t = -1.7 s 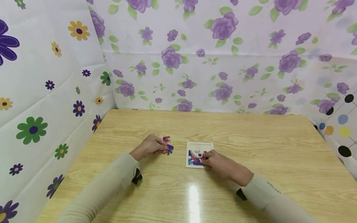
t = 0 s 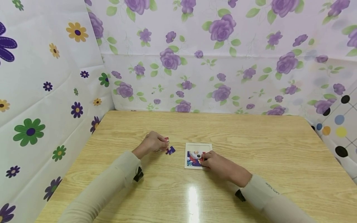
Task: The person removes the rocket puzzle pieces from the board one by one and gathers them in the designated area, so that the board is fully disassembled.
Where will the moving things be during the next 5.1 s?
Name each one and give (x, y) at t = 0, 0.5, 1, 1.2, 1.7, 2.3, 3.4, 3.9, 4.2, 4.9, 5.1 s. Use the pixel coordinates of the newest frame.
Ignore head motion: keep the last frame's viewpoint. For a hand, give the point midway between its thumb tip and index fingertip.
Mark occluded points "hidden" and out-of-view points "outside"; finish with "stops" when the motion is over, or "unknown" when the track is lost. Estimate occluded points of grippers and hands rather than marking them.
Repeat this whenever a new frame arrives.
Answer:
left hand: (167, 143) (173, 143) (183, 145) (186, 147) (189, 149) stops

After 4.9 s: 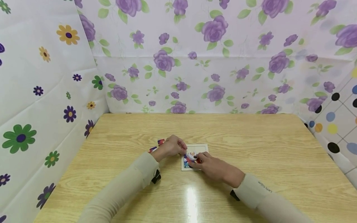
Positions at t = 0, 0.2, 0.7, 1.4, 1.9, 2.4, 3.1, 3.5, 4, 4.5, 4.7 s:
white and purple puzzle piece: (187, 155) (188, 156) (187, 155) (188, 156) (184, 155) (179, 154) (170, 153) (165, 155) (160, 158) (156, 160) (156, 160)
left hand: (184, 151) (184, 151) (184, 151) (184, 150) (180, 149) (175, 148) (164, 148) (161, 150) (156, 153) stops

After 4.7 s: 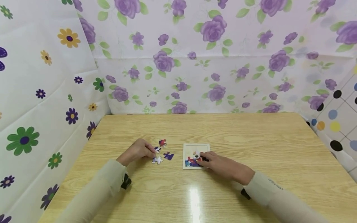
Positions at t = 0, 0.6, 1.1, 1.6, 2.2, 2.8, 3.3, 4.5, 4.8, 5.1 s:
left hand: (154, 153) (166, 149) (179, 148) (189, 149) (191, 150) (192, 149) (192, 149) (195, 148) stops

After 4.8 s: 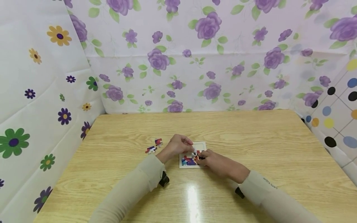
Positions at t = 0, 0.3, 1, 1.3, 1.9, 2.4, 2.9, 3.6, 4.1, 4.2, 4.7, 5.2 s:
white puzzle piece with black porthole: (195, 154) (195, 154) (193, 153) (191, 152) (179, 150) (168, 149) (161, 149) (158, 149) (161, 150) stops
left hand: (191, 147) (192, 146) (190, 148) (187, 147) (175, 144) (164, 143) (158, 144) (154, 144) (160, 143) (161, 143) (165, 141) (179, 143)

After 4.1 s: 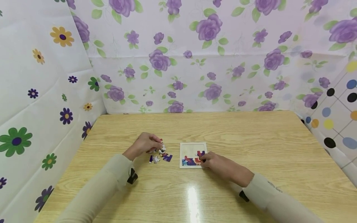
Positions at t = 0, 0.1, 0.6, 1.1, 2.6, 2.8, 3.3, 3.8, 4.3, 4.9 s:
red and purple puzzle piece: (201, 154) (201, 154) (201, 154) (201, 154) (201, 154) (202, 153) (202, 153) (202, 153) (196, 151) (184, 149)
left hand: (160, 144) (162, 143) (166, 141) (179, 143) (197, 146) (197, 148) (197, 149) (197, 148) (191, 146) (180, 144)

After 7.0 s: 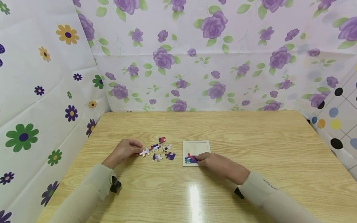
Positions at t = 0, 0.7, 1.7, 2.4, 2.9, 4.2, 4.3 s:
teal and red puzzle piece: (188, 160) (188, 160) (188, 160) (188, 160) (188, 159) (182, 156) (181, 156)
left hand: (142, 147) (148, 144) (181, 148) (187, 150) (187, 150) (181, 146) (179, 146)

